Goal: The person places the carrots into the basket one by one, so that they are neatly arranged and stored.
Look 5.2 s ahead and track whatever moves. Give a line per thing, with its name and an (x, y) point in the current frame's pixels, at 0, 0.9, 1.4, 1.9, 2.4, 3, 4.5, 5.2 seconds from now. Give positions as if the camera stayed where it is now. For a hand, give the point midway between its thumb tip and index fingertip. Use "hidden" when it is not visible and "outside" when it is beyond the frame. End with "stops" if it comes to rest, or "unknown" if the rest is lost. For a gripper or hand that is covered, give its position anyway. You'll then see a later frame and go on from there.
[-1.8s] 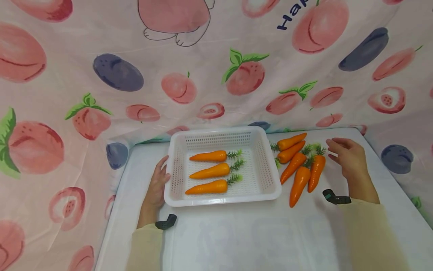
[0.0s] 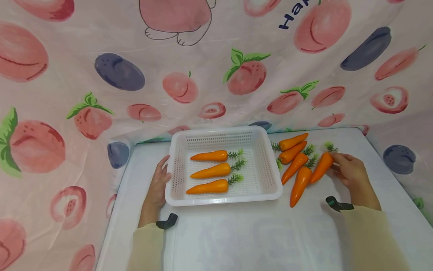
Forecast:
orange toy carrot: (322, 166) (307, 156) (298, 149) (277, 154) (259, 156) (242, 159) (229, 161) (228, 161)

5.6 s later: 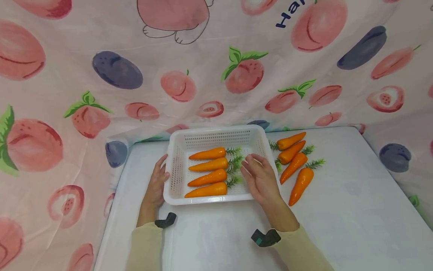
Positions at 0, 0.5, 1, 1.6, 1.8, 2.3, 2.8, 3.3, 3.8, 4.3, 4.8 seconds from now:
orange toy carrot: (301, 184) (301, 184) (301, 184) (301, 184) (301, 184) (301, 183) (301, 184) (300, 183) (305, 182) (307, 176) (295, 174)
left hand: (171, 163) (171, 163) (171, 163) (171, 163) (171, 163) (172, 162) (176, 155) (178, 155) (175, 154) (175, 155) (173, 157)
right hand: (251, 155) (286, 145) (323, 147) (321, 159) (319, 163) (312, 168) (309, 169) (309, 170) (311, 167) (312, 161) (301, 158)

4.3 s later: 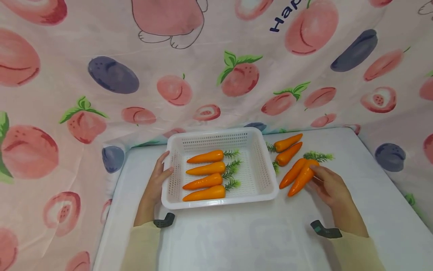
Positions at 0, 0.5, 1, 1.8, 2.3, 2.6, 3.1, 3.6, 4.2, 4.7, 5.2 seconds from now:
orange toy carrot: (304, 177) (292, 176) (277, 172) (241, 161) (224, 153) (219, 152) (213, 152) (212, 152) (202, 164) stops
right hand: (309, 162) (298, 159) (286, 156) (253, 149) (240, 147) (235, 146) (229, 147) (228, 148) (235, 148) (264, 140) (310, 137)

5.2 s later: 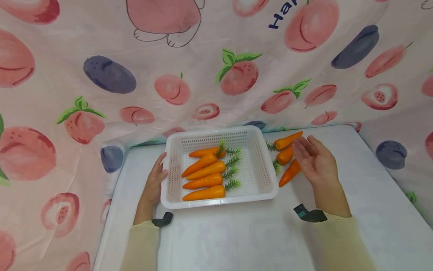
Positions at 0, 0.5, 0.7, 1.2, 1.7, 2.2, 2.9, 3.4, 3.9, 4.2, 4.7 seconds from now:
orange toy carrot: (291, 172) (291, 172) (291, 172) (291, 172) (292, 170) (292, 170) (300, 163) (295, 159) (278, 153) (269, 153) (255, 152)
right hand: (310, 135) (318, 148) (318, 152) (311, 153) (302, 156) (303, 156) (312, 153) (305, 146) (291, 139) (281, 138) (269, 135)

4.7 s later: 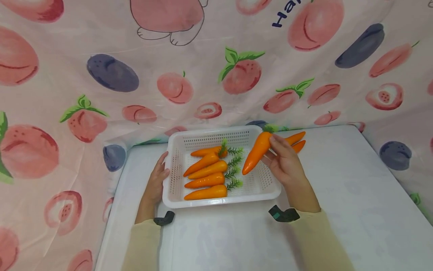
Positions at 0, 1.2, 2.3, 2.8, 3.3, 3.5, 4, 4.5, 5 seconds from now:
orange toy carrot: (258, 151) (227, 155) (227, 156) (209, 170) stops
right hand: (271, 135) (245, 141) (244, 142) (244, 143) (246, 142) (251, 139) (283, 127) (308, 131) (300, 145)

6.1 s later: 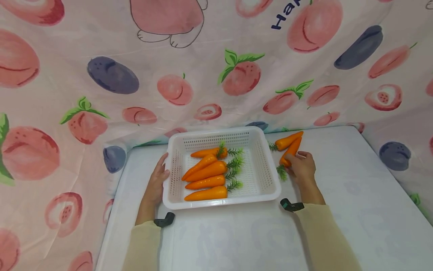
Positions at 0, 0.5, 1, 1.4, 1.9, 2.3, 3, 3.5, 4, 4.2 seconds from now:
orange toy carrot: (291, 151) (291, 148) (294, 148) (292, 147) (292, 149) (293, 150) (297, 140) (288, 134) (270, 131) (264, 131)
right hand: (294, 154) (296, 154) (294, 149) (286, 147) (284, 151) (291, 148) (296, 143) (286, 135) (268, 133) (263, 134)

